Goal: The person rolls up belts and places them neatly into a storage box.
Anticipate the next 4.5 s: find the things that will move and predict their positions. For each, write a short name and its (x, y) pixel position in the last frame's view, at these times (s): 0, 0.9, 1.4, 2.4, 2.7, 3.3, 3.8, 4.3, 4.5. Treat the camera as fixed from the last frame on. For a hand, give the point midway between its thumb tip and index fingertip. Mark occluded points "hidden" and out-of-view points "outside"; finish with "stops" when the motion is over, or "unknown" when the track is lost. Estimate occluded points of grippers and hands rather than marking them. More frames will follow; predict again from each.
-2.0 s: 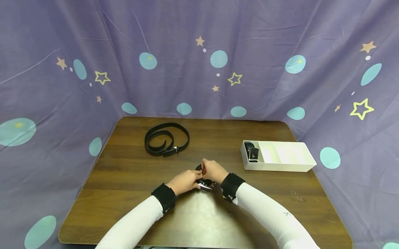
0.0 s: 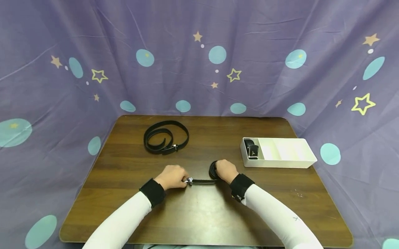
black belt with large silver-edged buckle: (212, 174) (203, 179) (205, 179) (207, 180) (209, 181) stops
left hand: (186, 184) (206, 166) (209, 173) (211, 178) (210, 179) (209, 180) (211, 184) (212, 185) (212, 187)
right hand: (222, 172) (210, 180) (211, 181) (211, 177) (212, 169) (213, 168) (211, 166) stops

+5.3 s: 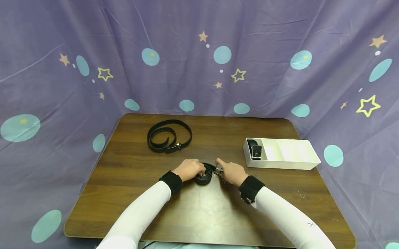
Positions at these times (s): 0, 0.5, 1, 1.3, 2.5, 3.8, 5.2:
black belt with large silver-edged buckle: (205, 174) (207, 173) (208, 175) (208, 176) (206, 178) (261, 140) hidden
left hand: (205, 176) (207, 174) (209, 175) (211, 176) (210, 173) (193, 175) (193, 177)
right hand: (223, 171) (219, 186) (216, 189) (217, 189) (213, 185) (270, 139) unknown

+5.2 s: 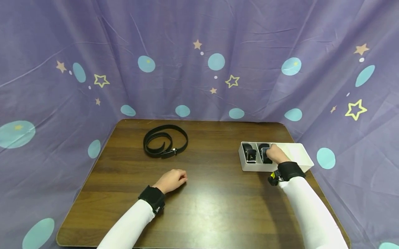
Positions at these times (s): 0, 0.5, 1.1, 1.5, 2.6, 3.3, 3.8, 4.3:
black belt with small silver clasp: (165, 142) (165, 142) (165, 142) (165, 140) (190, 157) (201, 164) stops
left hand: (189, 182) (188, 182) (188, 181) (178, 151) (202, 173) (209, 177) (197, 178) (195, 178)

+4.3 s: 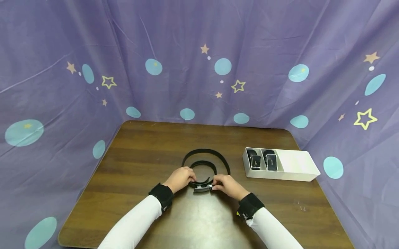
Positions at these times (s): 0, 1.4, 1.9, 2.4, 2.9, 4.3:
black belt with small silver clasp: (205, 171) (205, 171) (204, 172) (209, 173) (208, 177) (205, 180)
left hand: (198, 182) (198, 182) (199, 182) (207, 184) (203, 184) (187, 171)
right hand: (217, 190) (216, 190) (214, 192) (202, 193) (214, 180) (215, 190)

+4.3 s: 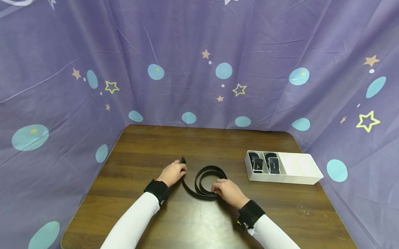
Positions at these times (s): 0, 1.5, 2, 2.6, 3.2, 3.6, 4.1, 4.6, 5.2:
black belt with small silver clasp: (208, 183) (214, 186) (213, 186) (200, 178) (206, 181) (207, 180) (208, 183) (205, 179) (212, 177)
left hand: (190, 174) (217, 191) (216, 197) (202, 184) (212, 185) (216, 189) (210, 184) (214, 201) (210, 203)
right hand: (217, 193) (216, 165) (217, 166) (233, 171) (215, 204) (210, 197) (216, 188) (207, 189) (217, 178)

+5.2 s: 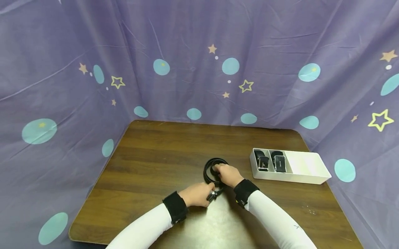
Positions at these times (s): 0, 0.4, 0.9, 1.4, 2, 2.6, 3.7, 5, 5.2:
black belt with small silver clasp: (216, 174) (222, 175) (213, 187) (215, 188) (215, 188) (217, 189) (207, 183) (219, 180) (218, 180)
left hand: (214, 200) (191, 195) (187, 171) (217, 174) (215, 185) (215, 187) (205, 189) (217, 187) (216, 191)
right hand: (222, 175) (230, 174) (221, 190) (218, 192) (218, 194) (220, 172) (239, 171) (217, 194) (218, 192)

